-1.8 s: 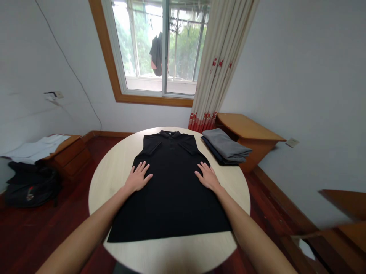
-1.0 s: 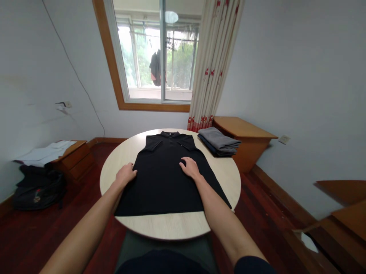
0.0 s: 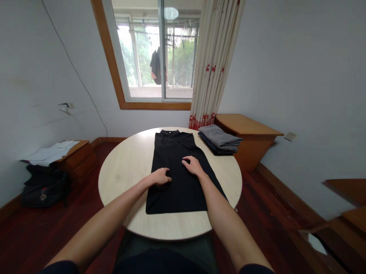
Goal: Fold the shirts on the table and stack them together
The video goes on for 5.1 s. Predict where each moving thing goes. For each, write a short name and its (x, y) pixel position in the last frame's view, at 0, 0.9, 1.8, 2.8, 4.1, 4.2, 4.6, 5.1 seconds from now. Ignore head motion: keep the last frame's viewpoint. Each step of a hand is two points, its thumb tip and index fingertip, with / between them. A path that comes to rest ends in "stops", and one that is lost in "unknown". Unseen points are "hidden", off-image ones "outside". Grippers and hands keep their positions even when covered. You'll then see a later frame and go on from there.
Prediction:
black polo shirt: (178, 169) (177, 169) (177, 167) (176, 166) (178, 162) (179, 157) (179, 156) (179, 151)
left hand: (171, 179)/(169, 169) (168, 179)/(167, 175) (162, 204)/(163, 206) (158, 195)/(159, 186) (162, 148)/(163, 149) (161, 142)/(163, 144) (160, 138)/(164, 136) (160, 133)/(161, 133)
right hand: (183, 161)/(182, 159) (179, 163)/(178, 161) (167, 188)/(164, 187) (178, 180)/(163, 176) (166, 170)/(164, 169) (166, 170)/(163, 168) (167, 172)/(164, 171) (169, 171)/(165, 172)

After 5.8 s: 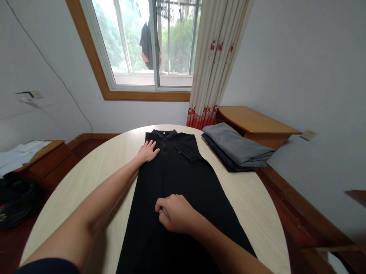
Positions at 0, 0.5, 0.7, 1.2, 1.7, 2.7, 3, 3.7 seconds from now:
black polo shirt: (176, 184) (176, 184) (176, 184) (168, 197) (163, 203) (159, 192) (160, 190) (163, 181)
left hand: (159, 148)/(155, 141) (154, 142)/(152, 136) (155, 147)/(154, 141) (141, 223)/(150, 197) (185, 243)/(190, 228) (191, 244)/(190, 238) (187, 243)/(197, 234) (194, 251)/(182, 250)
right hand: (162, 213)/(156, 212) (192, 183)/(189, 181) (205, 173)/(202, 170) (202, 181)/(203, 171) (200, 189)/(196, 177) (180, 195)/(176, 189) (191, 153)/(190, 151) (182, 133)/(181, 137)

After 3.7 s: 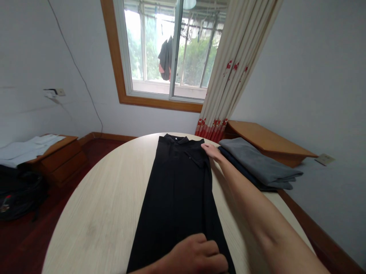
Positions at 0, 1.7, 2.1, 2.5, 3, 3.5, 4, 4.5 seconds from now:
black polo shirt: (180, 192) (175, 188) (175, 188) (175, 188) (175, 188) (175, 188) (176, 188) (184, 199)
left hand: outside (201, 252)/(204, 217) (209, 271)/(212, 232) (183, 222)/(187, 216) (148, 212)/(151, 203) (146, 209)/(154, 205) (151, 209)/(155, 212) (160, 197)/(158, 194)
right hand: (200, 144)/(198, 148) (187, 143)/(188, 141) (187, 178)/(186, 165) (200, 222)/(194, 199) (208, 220)/(201, 198) (202, 208)/(195, 197) (212, 216)/(203, 215) (225, 197)/(219, 197)

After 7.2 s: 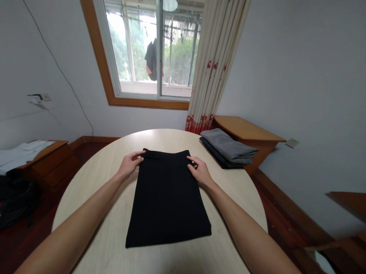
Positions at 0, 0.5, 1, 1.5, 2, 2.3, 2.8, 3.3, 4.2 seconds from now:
black polo shirt: (168, 196) (168, 196) (168, 194) (167, 177) (168, 172) (168, 172) (168, 170) (168, 168) (167, 174)
left hand: (147, 158)/(147, 152) (160, 170)/(161, 162) (157, 181)/(155, 168) (158, 180)/(156, 167) (163, 187)/(161, 173) (144, 177)/(150, 170) (139, 182)/(150, 181) (147, 159)/(146, 159) (145, 181)/(142, 175)
right hand: (188, 164)/(185, 157) (176, 172)/(176, 161) (182, 174)/(185, 164) (184, 171)/(185, 164) (178, 176)/(181, 165) (192, 173)/(188, 165) (195, 177)/(189, 178) (188, 162)/(189, 161) (190, 172)/(192, 163)

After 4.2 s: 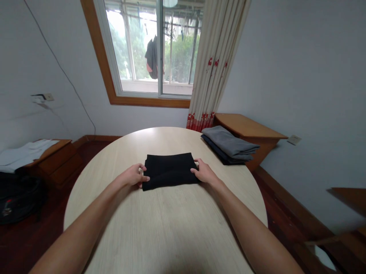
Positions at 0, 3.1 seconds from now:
black polo shirt: (170, 170) (249, 125)
left hand: (149, 178)/(146, 172) (165, 170)/(168, 174)
right hand: (192, 169)/(194, 160) (247, 99)/(244, 101)

